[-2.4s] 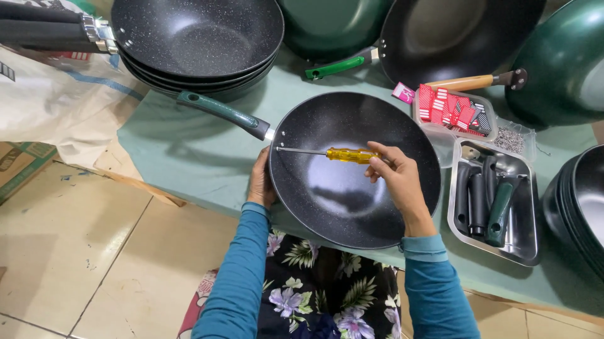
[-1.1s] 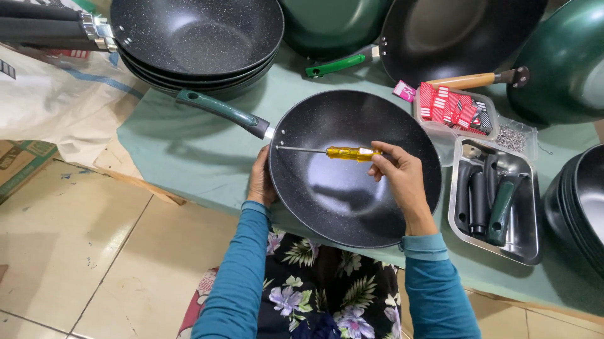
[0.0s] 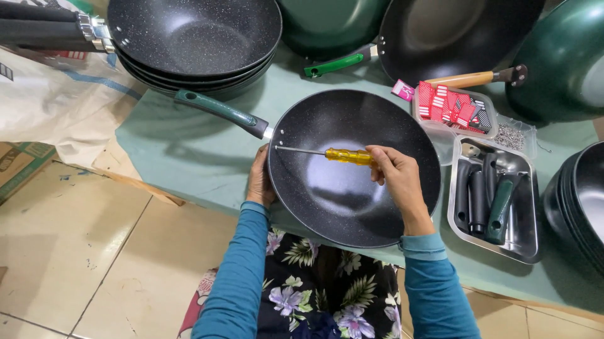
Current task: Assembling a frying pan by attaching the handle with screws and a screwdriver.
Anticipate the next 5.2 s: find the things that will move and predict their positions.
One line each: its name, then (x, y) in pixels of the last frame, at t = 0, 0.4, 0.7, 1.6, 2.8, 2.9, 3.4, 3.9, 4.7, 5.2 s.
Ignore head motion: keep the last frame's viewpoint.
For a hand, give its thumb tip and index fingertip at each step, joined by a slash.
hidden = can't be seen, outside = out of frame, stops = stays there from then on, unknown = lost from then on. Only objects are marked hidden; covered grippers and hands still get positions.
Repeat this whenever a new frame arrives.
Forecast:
yellow-handled screwdriver: (335, 154) (335, 152) (335, 153) (335, 151) (335, 153) (335, 153) (335, 152) (334, 156) (466, 204) (456, 232)
left hand: (268, 147)/(274, 148) (268, 147)/(273, 149) (268, 147)/(274, 148) (268, 146)/(274, 147) (268, 147)/(274, 148) (268, 147)/(275, 148) (269, 145)/(272, 147) (271, 145)/(271, 145) (459, 240)/(466, 215) (453, 255)/(453, 240)
right hand: (375, 150)/(368, 148) (373, 158)/(371, 143) (373, 156)/(371, 144) (369, 157)/(371, 141) (371, 154)/(367, 145) (372, 153)/(367, 145) (370, 154)/(368, 139) (368, 160)/(366, 148) (486, 248)/(497, 241) (455, 260)/(468, 255)

